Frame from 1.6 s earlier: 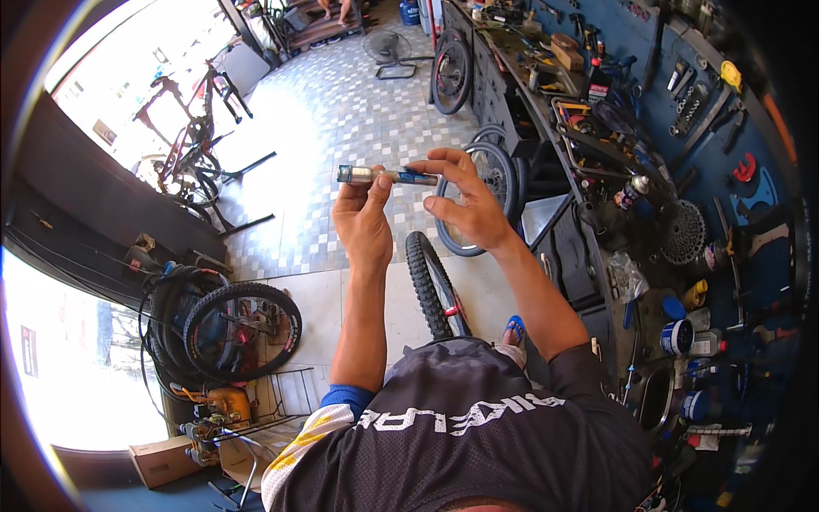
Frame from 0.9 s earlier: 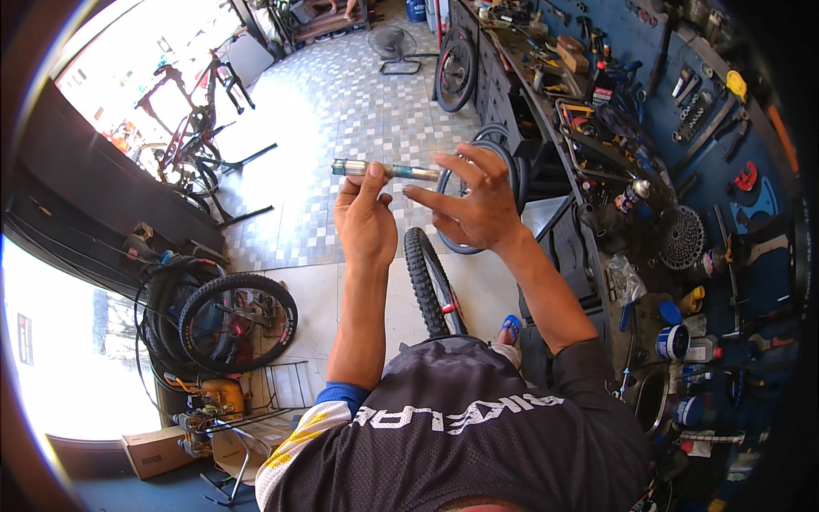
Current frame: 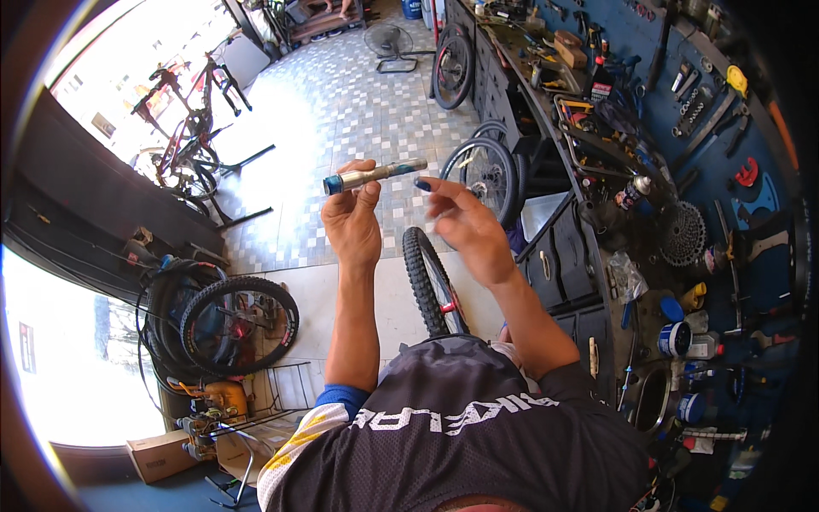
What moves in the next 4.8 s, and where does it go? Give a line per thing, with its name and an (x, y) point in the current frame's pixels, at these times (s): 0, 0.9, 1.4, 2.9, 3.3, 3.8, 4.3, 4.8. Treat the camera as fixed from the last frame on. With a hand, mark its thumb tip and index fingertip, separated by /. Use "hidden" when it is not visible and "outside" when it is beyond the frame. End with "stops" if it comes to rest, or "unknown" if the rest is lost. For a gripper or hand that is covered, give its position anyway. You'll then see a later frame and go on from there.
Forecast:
silver and blue metal hub axle: (376, 173) (378, 178) (382, 169) (379, 169) (372, 167) (394, 163) (407, 167) (407, 164)
left hand: (371, 186)/(363, 168) (382, 186)/(373, 171) (384, 178)/(376, 165) (377, 164)/(368, 173) (373, 160)/(366, 172) (396, 157)/(387, 168) (408, 158)/(399, 164) (405, 156)/(399, 166)
right hand: (449, 224)/(427, 176) (420, 201)/(404, 166) (421, 207)/(406, 162) (431, 214)/(425, 174) (424, 217)/(416, 175) (434, 218)/(419, 177) (451, 218)/(454, 180) (439, 232)/(438, 185)

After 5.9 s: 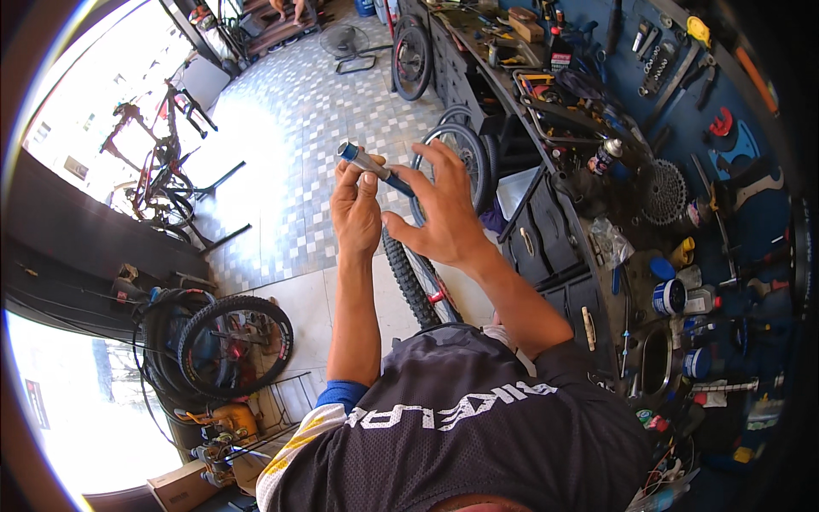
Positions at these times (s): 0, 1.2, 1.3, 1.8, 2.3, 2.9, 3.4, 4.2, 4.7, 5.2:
silver and blue metal hub axle: (377, 170) (363, 175) (372, 170) (390, 170) (399, 173) (397, 196) (376, 208) (363, 229) (385, 211) (381, 214)
left hand: (367, 173)/(363, 151) (350, 178)/(356, 163) (358, 174)/(360, 162) (380, 170)/(381, 159) (390, 172)/(391, 167) (388, 191)/(390, 194) (368, 202)/(370, 206) (355, 221)/(357, 227) (377, 205)/(378, 210) (372, 209)/(373, 214)
right hand: (390, 219)/(397, 175) (446, 199)/(418, 193) (408, 222)/(416, 177) (429, 227)/(445, 177) (505, 239)/(522, 206) (585, 192)/(582, 185) (588, 199)/(599, 183) (591, 185)/(597, 187) (606, 189)/(619, 186) (594, 188)/(607, 181)

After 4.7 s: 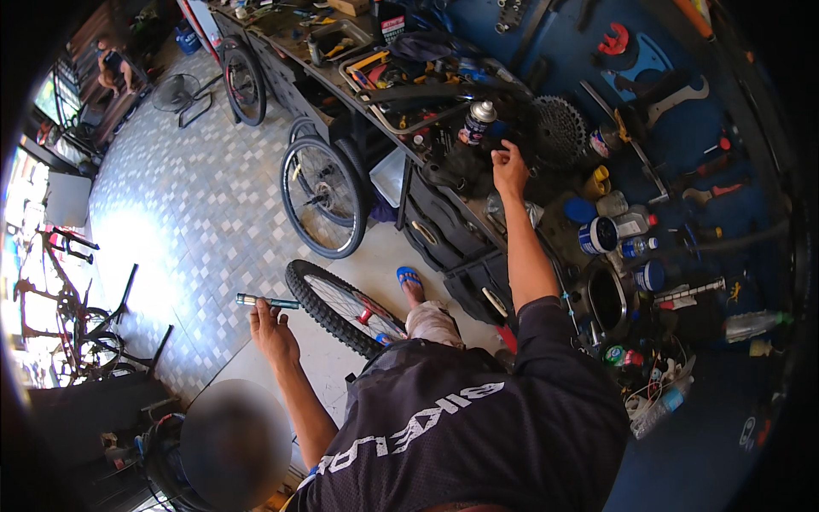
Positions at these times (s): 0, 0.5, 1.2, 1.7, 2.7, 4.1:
silver and blue metal hub axle: (267, 302) (266, 306) (265, 312) (263, 315) (292, 300) (447, 294)
knobby-tire bicycle wheel with red hub: (353, 312) (353, 312) (353, 312) (353, 312) (353, 312) (365, 326)
left hand: (256, 302)/(261, 304) (255, 307)/(259, 309) (255, 312)/(258, 314) (253, 316)/(257, 318) (293, 304)/(293, 298) (365, 331)/(322, 331)
right hand: (486, 152)/(499, 141) (472, 157)/(485, 144) (425, 145)/(436, 132) (436, 165)/(444, 165) (399, 202)/(397, 166) (458, 296)/(460, 275)

